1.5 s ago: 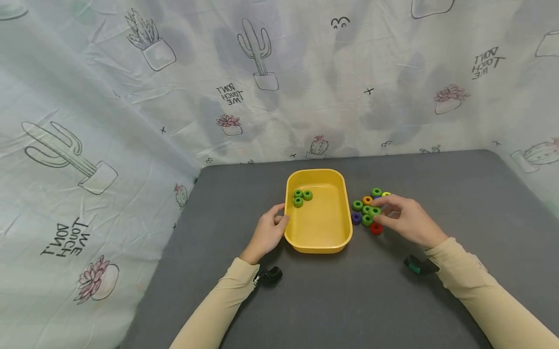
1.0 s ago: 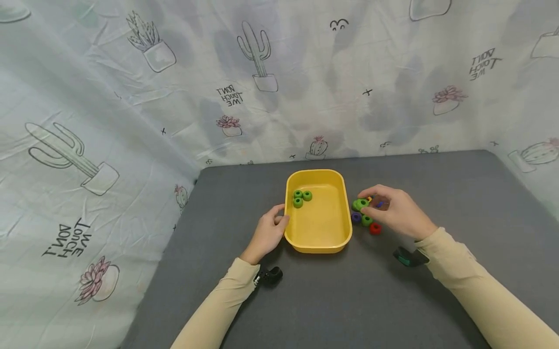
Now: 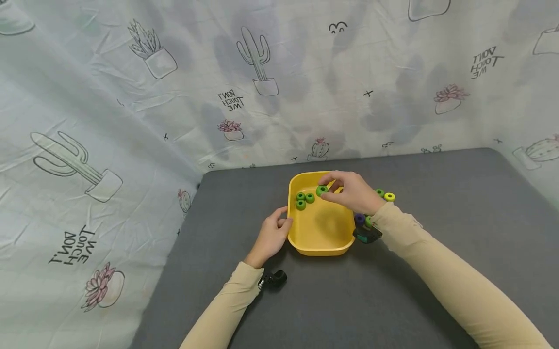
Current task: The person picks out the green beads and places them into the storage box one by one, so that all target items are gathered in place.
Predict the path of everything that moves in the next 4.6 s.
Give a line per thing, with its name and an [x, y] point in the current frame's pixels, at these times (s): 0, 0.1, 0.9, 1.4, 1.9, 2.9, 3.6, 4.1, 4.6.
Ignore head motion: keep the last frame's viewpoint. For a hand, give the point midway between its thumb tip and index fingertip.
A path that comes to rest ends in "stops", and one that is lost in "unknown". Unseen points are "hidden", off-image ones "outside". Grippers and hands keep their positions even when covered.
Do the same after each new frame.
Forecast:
green ring bead: [321, 191] [319, 191] [308, 192] [309, 199] [309, 201] stops
right hand: [318, 192] [315, 192] [303, 193] [305, 200] [305, 202] [309, 192] [317, 195] [338, 201] [355, 208]

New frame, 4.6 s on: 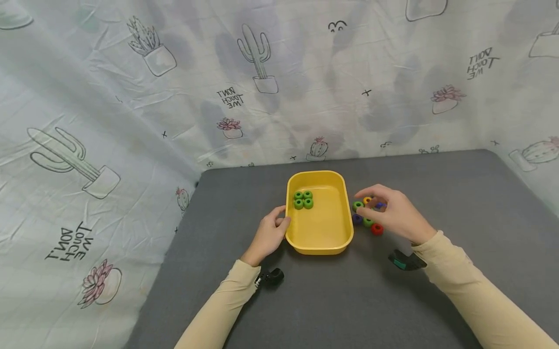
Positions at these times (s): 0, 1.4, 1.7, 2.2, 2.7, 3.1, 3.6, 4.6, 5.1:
green ring bead: [368, 222] [368, 222] [368, 222] [367, 221] [368, 221] [369, 216] [369, 215] [364, 214] [358, 208]
right hand: [354, 206] [365, 223] [364, 223] [364, 223] [364, 222] [365, 218] [366, 216] [361, 216] [354, 210]

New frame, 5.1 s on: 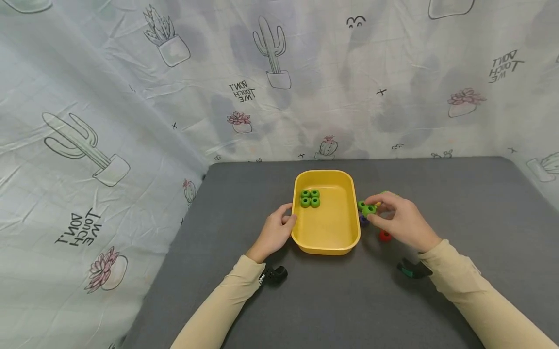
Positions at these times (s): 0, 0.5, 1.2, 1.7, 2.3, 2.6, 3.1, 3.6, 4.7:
green ring bead: [369, 209] [344, 197] [316, 195] [307, 198] [305, 205] [304, 207] [304, 208] stops
right hand: [364, 211] [340, 199] [311, 197] [302, 200] [299, 209] [299, 210] [299, 211] [300, 207] [349, 193]

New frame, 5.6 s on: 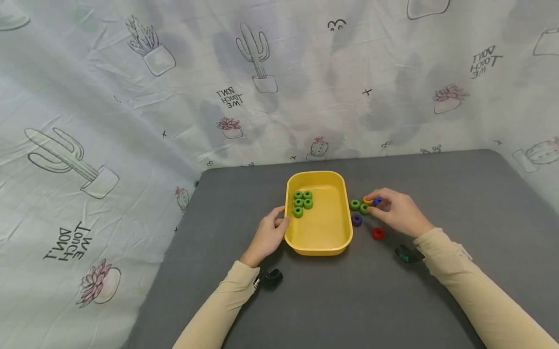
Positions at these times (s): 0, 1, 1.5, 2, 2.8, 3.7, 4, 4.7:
green ring bead: [364, 208] [366, 211] [369, 218] [369, 219] [365, 207] [325, 198] [314, 197] [306, 198]
right hand: [365, 206] [363, 216] [366, 219] [366, 220] [361, 209] [322, 200] [310, 199] [301, 199]

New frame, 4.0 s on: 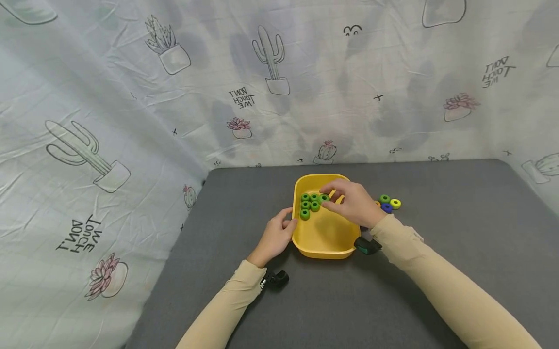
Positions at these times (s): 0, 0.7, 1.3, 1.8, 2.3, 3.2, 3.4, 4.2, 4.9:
green ring bead: [324, 199] [315, 200] [313, 207] [314, 211] stops
right hand: [320, 201] [310, 201] [309, 208] [310, 214] [310, 213] [328, 197] [338, 196] [367, 196] [365, 203]

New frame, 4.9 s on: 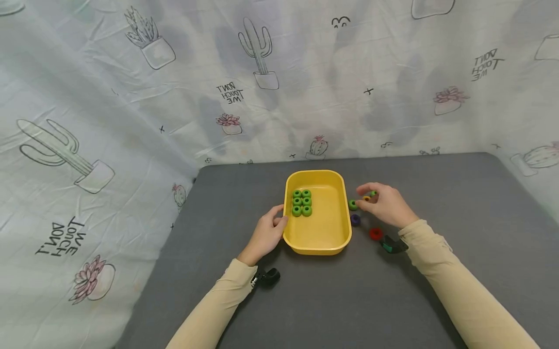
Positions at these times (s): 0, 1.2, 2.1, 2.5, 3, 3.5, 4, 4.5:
green ring bead: [353, 205] [353, 207] [357, 209] [360, 203] [351, 199] [323, 201] [299, 208] [295, 215]
right hand: [355, 199] [348, 210] [353, 212] [357, 204] [348, 200] [319, 204] [298, 208] [292, 217]

